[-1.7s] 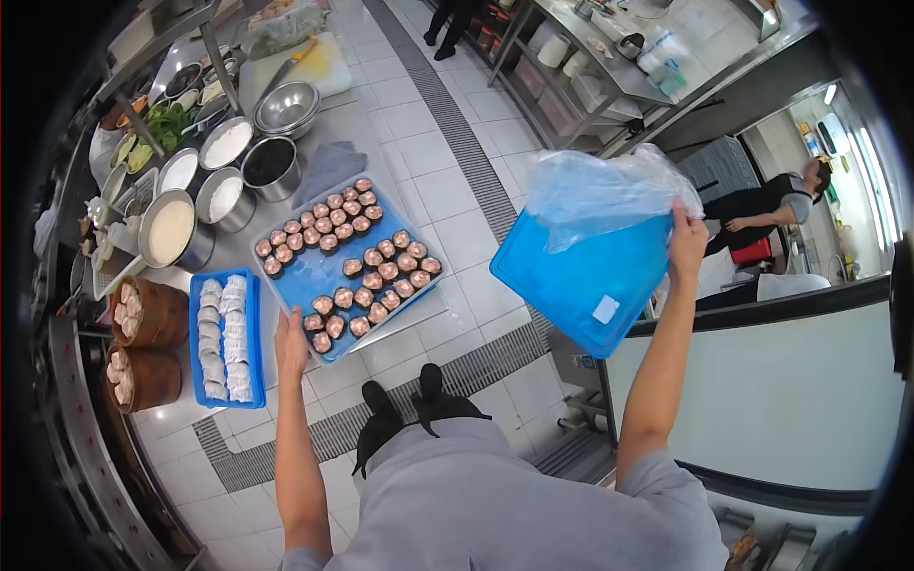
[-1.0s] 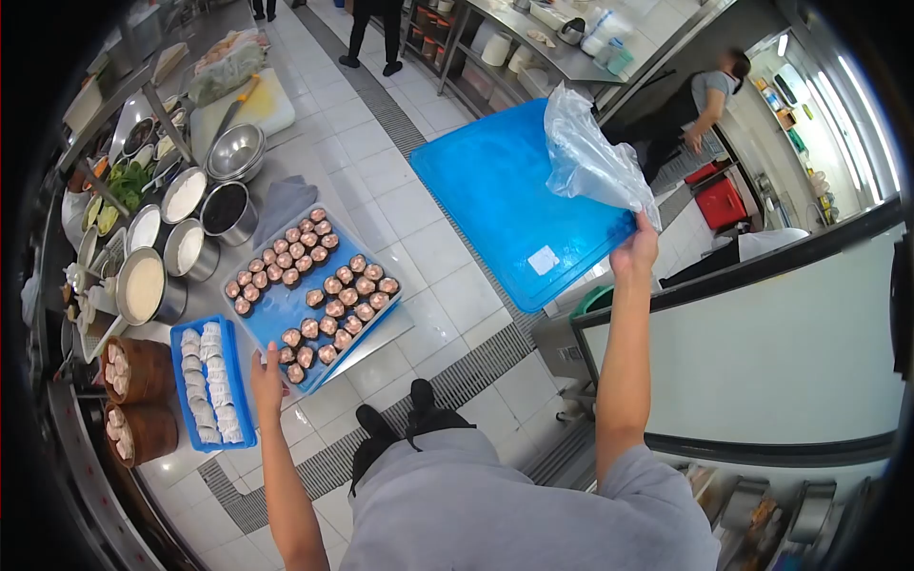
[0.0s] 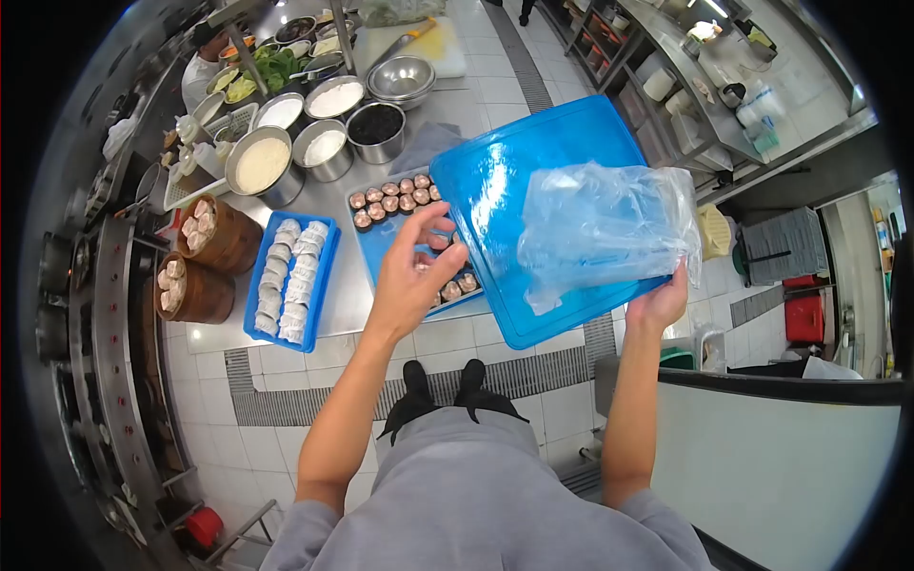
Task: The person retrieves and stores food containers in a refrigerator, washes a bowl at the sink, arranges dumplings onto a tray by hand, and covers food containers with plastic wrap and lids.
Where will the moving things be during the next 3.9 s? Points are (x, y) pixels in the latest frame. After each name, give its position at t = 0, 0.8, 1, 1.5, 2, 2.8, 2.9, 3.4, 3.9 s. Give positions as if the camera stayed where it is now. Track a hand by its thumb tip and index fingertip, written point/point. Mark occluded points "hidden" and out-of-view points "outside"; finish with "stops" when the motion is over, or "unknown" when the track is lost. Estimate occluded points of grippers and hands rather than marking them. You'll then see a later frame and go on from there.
blue plastic lid: (540, 214) (606, 309) (622, 323) (622, 332) (603, 271) hidden hidden hidden hidden
clear plastic sheet: (611, 228) (650, 330) (657, 328) (465, 254) (451, 247) (459, 246) (436, 250) (439, 255) (444, 257)
left hand: (452, 244)/(449, 210) (600, 319)/(601, 316) (608, 322)/(610, 315) (398, 256)/(391, 238) (396, 244)/(373, 201) (453, 260)/(429, 218) (488, 246)/(473, 206) (494, 257)/(478, 213) (450, 298)/(414, 241)
right hand: (686, 263)/(677, 245) (706, 353)/(698, 340) (714, 360)/(710, 344) (659, 316)/(660, 307) (610, 246)/(592, 223) (530, 242)/(504, 223) (527, 243)/(504, 222) stops

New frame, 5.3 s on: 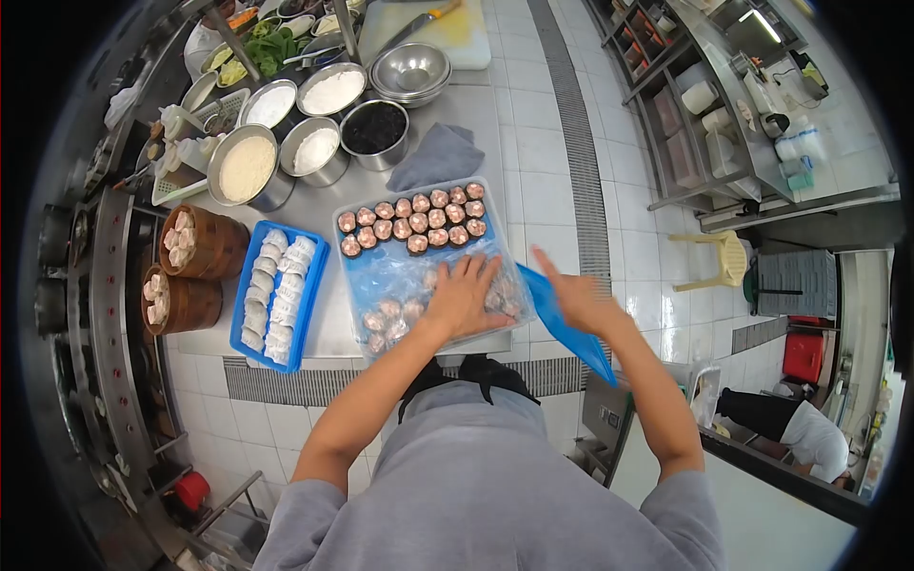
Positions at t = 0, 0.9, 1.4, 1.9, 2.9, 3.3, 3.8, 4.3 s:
blue plastic lid: (568, 328) (433, 263) (422, 270) stops
left hand: (508, 324)/(494, 257) (358, 309)/(358, 294) (354, 318)/(345, 307) (371, 362)/(359, 348) (369, 361)/(364, 354) (367, 360)/(364, 353) (331, 187)/(334, 208) (335, 178)/(331, 203)
right hand: (566, 304)/(542, 248) (537, 273)/(536, 266) (513, 289)/(521, 284) (527, 315)/(523, 309) (525, 308)/(523, 311) (523, 307)/(524, 308) (465, 150)/(478, 165) (481, 159)/(484, 179)

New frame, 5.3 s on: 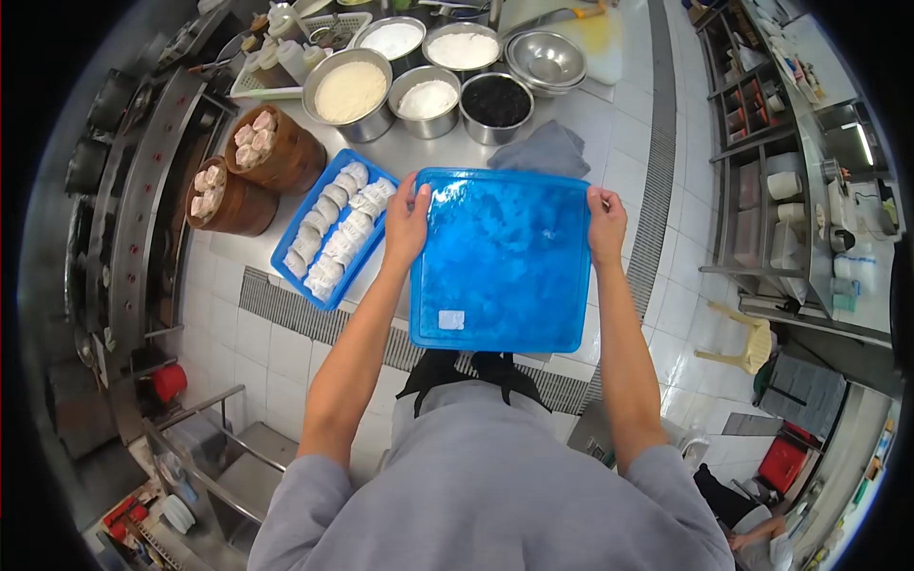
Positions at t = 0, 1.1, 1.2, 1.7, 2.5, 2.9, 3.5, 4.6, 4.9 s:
blue plastic lid: (501, 261) (501, 266) (501, 266) (501, 264) (498, 241) (504, 230) (512, 225) (510, 279) (510, 279)
clear container of dark-wrapped dumplings: (501, 264) (500, 267) (500, 268) (500, 265) (498, 242) (504, 232) (512, 226) (511, 280) (511, 281)
left hand: (429, 189)/(418, 176) (444, 183)/(429, 169) (445, 183)/(428, 171) (437, 203)/(418, 197) (435, 203)/(426, 190) (444, 197)/(419, 165) (442, 164)/(436, 149) (431, 237)/(439, 235) (426, 227)/(440, 230)
right hand: (590, 188)/(589, 192) (586, 201)/(586, 191) (587, 203)/(587, 192) (583, 219)/(588, 212) (569, 209)/(576, 189) (574, 207)/(587, 180) (599, 185)/(593, 181) (598, 175)/(599, 194) (638, 243)/(609, 246)

